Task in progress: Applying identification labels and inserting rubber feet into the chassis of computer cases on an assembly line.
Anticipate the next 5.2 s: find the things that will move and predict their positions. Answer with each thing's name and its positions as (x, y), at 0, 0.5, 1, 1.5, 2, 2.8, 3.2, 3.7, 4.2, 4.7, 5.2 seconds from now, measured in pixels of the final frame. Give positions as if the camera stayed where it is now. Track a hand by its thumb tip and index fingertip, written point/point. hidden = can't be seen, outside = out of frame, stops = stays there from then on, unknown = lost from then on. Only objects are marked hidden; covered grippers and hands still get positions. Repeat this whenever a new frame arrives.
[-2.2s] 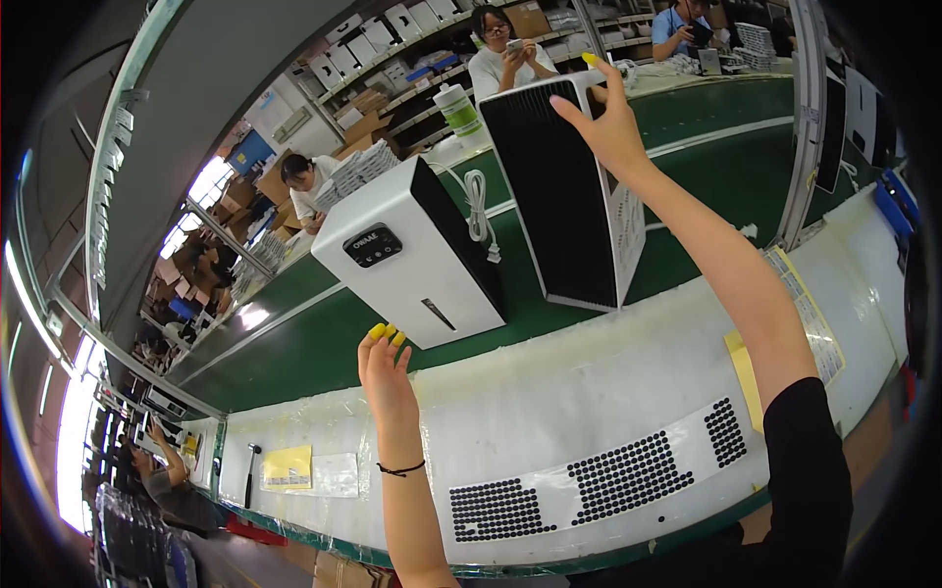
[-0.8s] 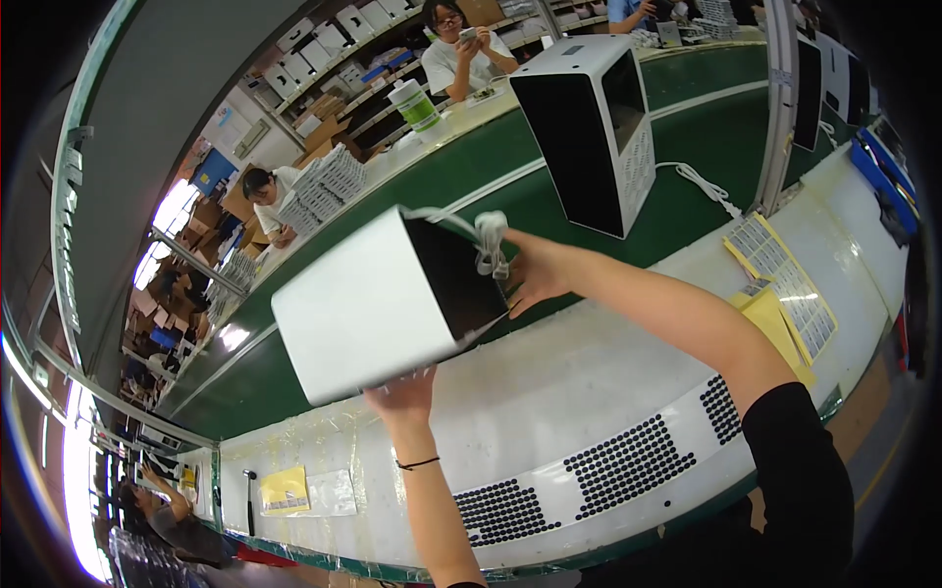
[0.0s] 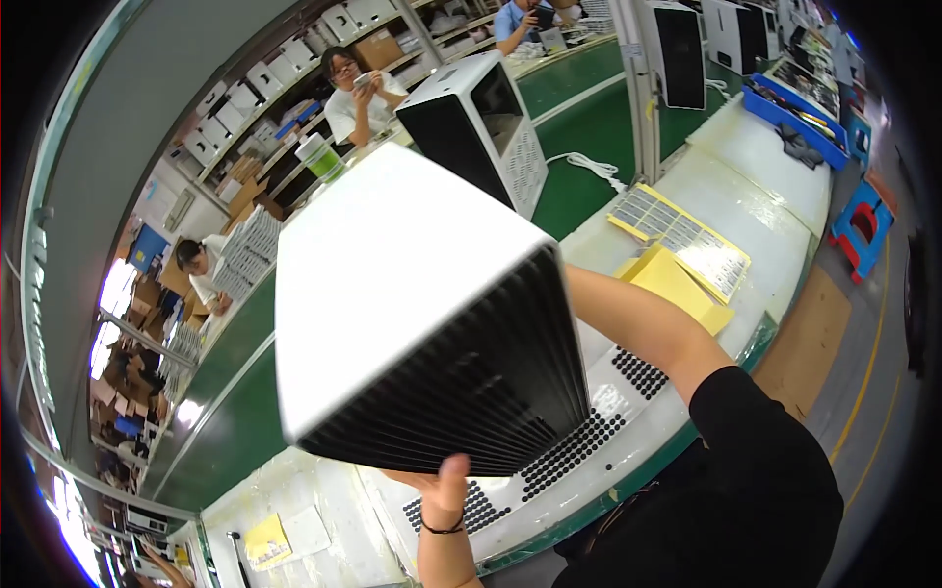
white and black case with power cord: (427, 316) (451, 339) (451, 339) (451, 339) (451, 339) (451, 339) (451, 339) (451, 339) (451, 339) (442, 332) (458, 381)
folded yellow label backing sheet: (677, 288) (677, 288) (661, 310) (713, 333) (700, 319) (707, 350) (704, 355) (670, 343) stops
silver identification label: hidden hidden hidden hidden (702, 310) (701, 304) (697, 300) (697, 302) (697, 286) (452, 213) (389, 340)
left hand: (451, 456)/(360, 420) (531, 464)/(475, 460) (662, 337)/(613, 304) (681, 354)/(684, 332) (668, 361)/(687, 332) (667, 370)/(685, 332) (669, 355)/(675, 327) (629, 323)/(615, 307) (689, 438)/(715, 423) (362, 447)/(276, 404) (416, 542)/(315, 489)
right hand: (436, 186)/(410, 226) (622, 205)/(629, 179) (683, 280)/(676, 235) (736, 296)/(761, 245) (710, 308)/(721, 241) (716, 307)/(701, 249) (702, 300)/(696, 247) (705, 303)/(706, 247) (692, 250)/(692, 224) (471, 190)/(432, 75) (394, 314)/(308, 183)

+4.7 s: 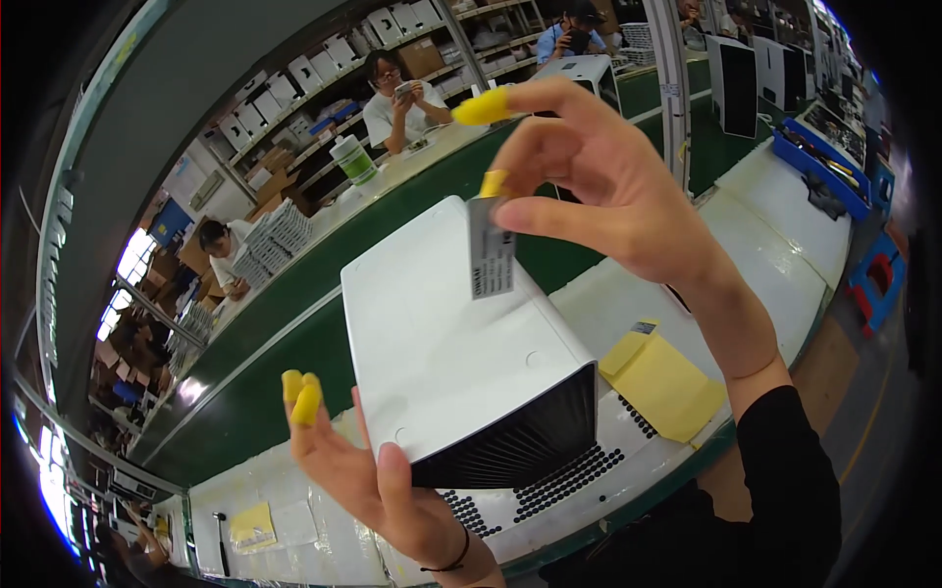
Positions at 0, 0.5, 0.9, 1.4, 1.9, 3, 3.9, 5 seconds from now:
white and black case with power cord: (464, 353) (473, 402) (514, 427) (494, 436) (502, 432) (508, 434) (468, 379) (457, 352)
silver identification label: (492, 247) (440, 351) (482, 424) (480, 425) (482, 423) (474, 432) (413, 312) (416, 311)
left hand: (379, 454)/(296, 403) (420, 548)/(327, 489) (448, 534)/(473, 516) (471, 565)/(436, 583) (465, 542)/(457, 563) (400, 520)/(401, 498) (362, 461)/(296, 418) (513, 518)/(497, 500)
right hand: (512, 227)/(486, 110) (429, 336)/(356, 200) (466, 418)/(368, 244) (462, 421)/(366, 251) (467, 411)/(362, 261) (452, 444)/(342, 356) (622, 452)/(614, 446) (624, 432)/(620, 425)

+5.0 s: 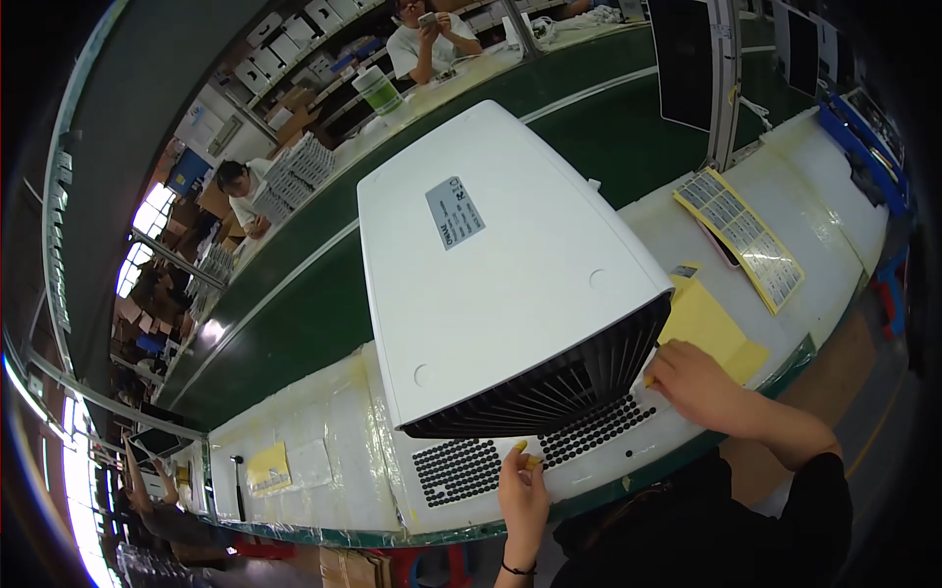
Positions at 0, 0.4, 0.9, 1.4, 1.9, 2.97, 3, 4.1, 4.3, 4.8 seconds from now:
white and black case with power cord: (503, 279) (503, 279) (503, 279) (478, 264) (479, 266) (494, 285) (492, 287) (499, 283) (494, 285) (492, 289)
round black rubber foot: hidden (589, 279) (588, 290) (586, 300) (585, 309) (588, 293) stops
round black rubber foot: hidden (419, 443) (365, 459) (399, 391) hidden (421, 378) stops
round black rubber foot: hidden hidden hidden (618, 310) (612, 312) hidden hidden (469, 125) stops
round black rubber foot: hidden hidden (346, 457) (390, 377) (428, 370) (305, 331) (302, 323) (330, 256) (363, 206) (369, 183)
left hand: (536, 468)/(521, 447) (423, 447)/(386, 441) (335, 458)/(272, 454) (390, 379)/(333, 369) (419, 371)/(394, 360) (301, 346)/(257, 333) (297, 338)/(251, 324) (326, 265)/(289, 247) (355, 214)/(325, 189) (358, 186)/(340, 164)
right hand: (663, 383)/(660, 374) (630, 281)/(637, 239) (601, 287)/(595, 275) (623, 312)/(672, 303) (622, 309)/(657, 306) (480, 129)/(478, 117) (483, 138)/(482, 125) (491, 119)/(473, 105) (467, 119)/(451, 116) (465, 119)/(445, 118)

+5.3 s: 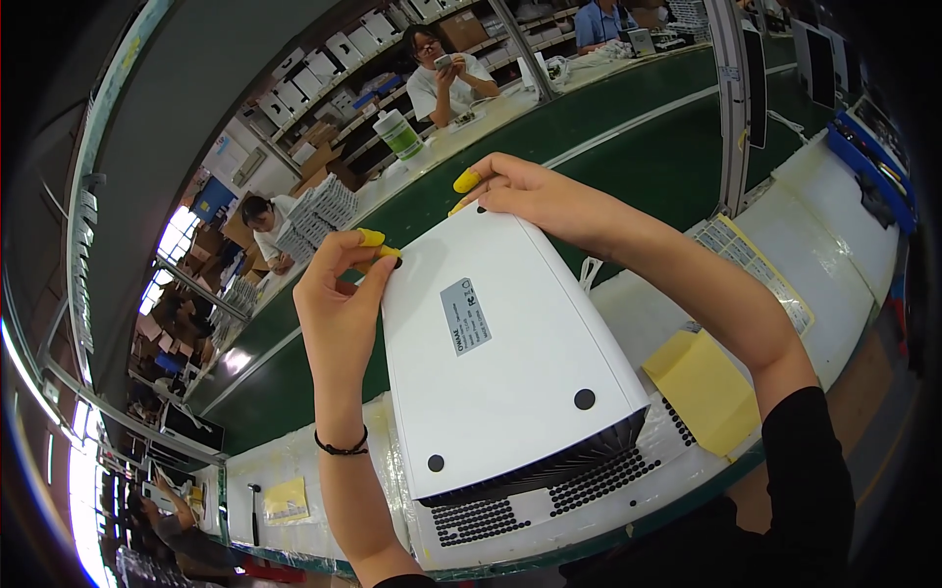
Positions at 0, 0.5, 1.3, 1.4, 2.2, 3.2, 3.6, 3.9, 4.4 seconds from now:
white and black case with power cord: (508, 354) (504, 352) (458, 352) (460, 313) (488, 199) (532, 183) stops
stack of yellow sheets with silver labels: (754, 268) (754, 268) (754, 268) (754, 268) (754, 268) (754, 268) (754, 268) (773, 277) (778, 271)
left hand: (389, 264)/(372, 245) (392, 267)/(377, 231) (393, 310)/(386, 300) (438, 335)/(436, 328) (506, 379)/(495, 361) (508, 376)/(503, 363) stops
right hand: (480, 199)/(467, 193) (502, 182)/(492, 171) (449, 226)/(466, 152) (420, 173)/(441, 135) (456, 197)/(465, 141) (678, 322)/(686, 297) (696, 321)/(705, 295) (716, 322)/(732, 291) (736, 334)/(759, 299)

